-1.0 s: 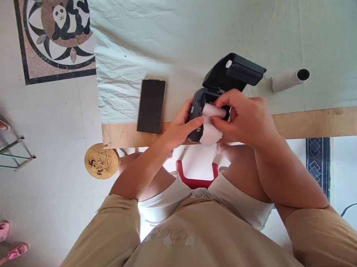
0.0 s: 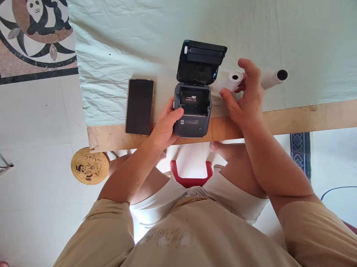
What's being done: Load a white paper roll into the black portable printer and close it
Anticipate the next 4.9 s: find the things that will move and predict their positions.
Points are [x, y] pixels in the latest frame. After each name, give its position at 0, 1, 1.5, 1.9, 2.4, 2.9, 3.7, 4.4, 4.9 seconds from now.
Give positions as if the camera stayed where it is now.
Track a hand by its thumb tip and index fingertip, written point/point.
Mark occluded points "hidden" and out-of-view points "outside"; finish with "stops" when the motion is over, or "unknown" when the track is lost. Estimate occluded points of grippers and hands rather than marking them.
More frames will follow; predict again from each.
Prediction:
white paper roll with wide black core: [273, 79] [273, 79] [274, 82] hidden [194, 105] [181, 114] [194, 118] [185, 132] [187, 132]
left hand: [184, 107]/[186, 101] [185, 107]/[188, 100] [184, 106]/[188, 100] [185, 107]/[188, 101] [187, 111]/[187, 98] [183, 112]/[183, 103] [194, 127]/[178, 88] [181, 112]/[179, 94] [185, 112]/[185, 100]
right hand: [223, 93]/[234, 67] [267, 85]/[285, 64] unknown

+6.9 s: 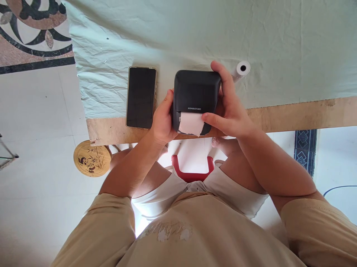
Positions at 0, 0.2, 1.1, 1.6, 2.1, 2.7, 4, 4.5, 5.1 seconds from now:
black portable printer: [195, 101] [197, 99] [204, 105] [203, 104] [201, 102] [201, 102] [201, 102] [201, 102] [197, 102]
white paper roll with narrow core: [240, 70] [240, 70] [240, 70] [240, 70] [240, 70] [240, 70] [262, 62] [211, 92] [201, 101]
white paper roll with wide black core: [191, 122] [195, 118] [208, 110] [228, 102] [322, 55] [270, 65] hidden [271, 68] [271, 68]
left hand: [170, 86]/[193, 90] [174, 87]/[191, 89] [196, 99]/[201, 92] [194, 96]/[200, 92] [186, 91]/[197, 91] [187, 91]/[197, 91] [186, 93]/[197, 91] [192, 95]/[198, 87] [188, 99]/[190, 88]
right hand: [202, 118]/[210, 63] [204, 109]/[220, 62] [208, 110]/[208, 101] [233, 104]/[230, 84] [302, 51]/[310, 52] [258, 76]/[285, 41] [255, 70]/[275, 30] [215, 96]/[211, 93] [206, 108]/[200, 112]

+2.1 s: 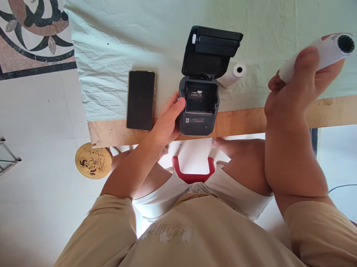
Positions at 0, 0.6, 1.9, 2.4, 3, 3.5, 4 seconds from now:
white paper roll with narrow core: [233, 75] [233, 75] [256, 66] [208, 94] [199, 103] [194, 104] [204, 114]
white paper roll with wide black core: [315, 57] [266, 67] hidden [268, 66] stops
left hand: [184, 94]/[195, 93] [185, 93]/[195, 93] [184, 96]/[195, 93] [190, 97]/[196, 89] [186, 101]/[188, 90] [192, 110]/[185, 91] [200, 124]/[189, 83]
right hand: [296, 53]/[304, 54] [255, 77]/[280, 44] [251, 72]/[268, 34] [212, 98]/[208, 95] [204, 110]/[198, 114] [199, 119]/[204, 84] [228, 101]/[244, 51]

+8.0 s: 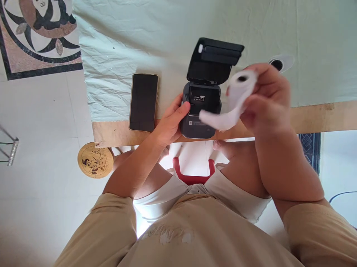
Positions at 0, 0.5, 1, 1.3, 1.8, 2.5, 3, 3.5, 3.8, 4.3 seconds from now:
white paper roll with narrow core: [240, 90] [239, 85] [229, 80] [231, 75] stops
white paper roll with wide black core: [275, 67] [275, 67] [275, 67] [275, 67] [266, 72] [280, 63] [224, 93] [203, 100] [200, 104] [198, 107]
left hand: [190, 99]/[197, 95] [185, 96]/[196, 94] [184, 96]/[196, 94] [184, 97]/[196, 96] [186, 97]/[197, 96] [185, 98]/[196, 96] [187, 97]/[196, 96] [191, 101]/[196, 92] [189, 101]/[194, 94] [196, 113]/[186, 84]
right hand: [241, 96]/[238, 80] [223, 87]/[230, 86] [227, 89]/[229, 62] [235, 88]/[242, 53] [251, 82]/[267, 54] [278, 74]/[292, 46] [221, 106]/[234, 81] [211, 103]/[206, 106] [201, 112]/[197, 113] [204, 116]/[208, 93]

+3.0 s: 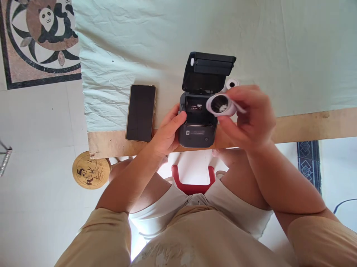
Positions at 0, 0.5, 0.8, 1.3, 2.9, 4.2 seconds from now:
white paper roll with wide black core: [222, 105] [201, 111] [198, 116] [195, 118] [196, 140] [198, 139]
left hand: [185, 109]/[194, 106] [189, 112]/[194, 103] [187, 112]/[192, 104] [195, 124]/[184, 95] [188, 119]/[184, 96] [175, 106]/[188, 109]
right hand: [220, 117]/[231, 94] [209, 113]/[204, 117] [200, 122]/[196, 124] [203, 127]/[206, 104] [210, 126]/[208, 91] unknown

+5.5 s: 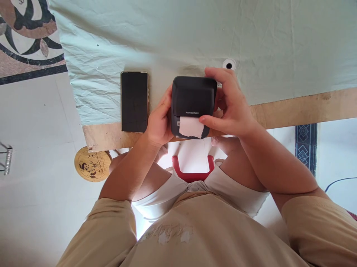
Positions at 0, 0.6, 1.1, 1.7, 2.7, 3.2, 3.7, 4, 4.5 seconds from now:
white paper roll with narrow core: [228, 67] [228, 67] [228, 67] [228, 67] [228, 67] [224, 71] [223, 71] [228, 76] [236, 71]
white paper roll with wide black core: [191, 126] [199, 107] [198, 108] [279, 92] [256, 63] [262, 57] stops
left hand: [170, 91]/[183, 84] [186, 101]/[191, 85] [186, 102]/[190, 87] [183, 101]/[189, 86] [182, 99]/[188, 84] [178, 96]/[186, 86] [176, 93]/[183, 86] [172, 92]/[183, 89] [171, 91]/[183, 91]
right hand: [198, 123]/[201, 74] [242, 76]/[238, 77] [204, 104]/[198, 101] [285, 97]/[260, 73] [250, 73]/[267, 38] [215, 83]/[217, 54] [228, 76]/[225, 49] [229, 77]/[226, 54] [229, 76]/[236, 43]

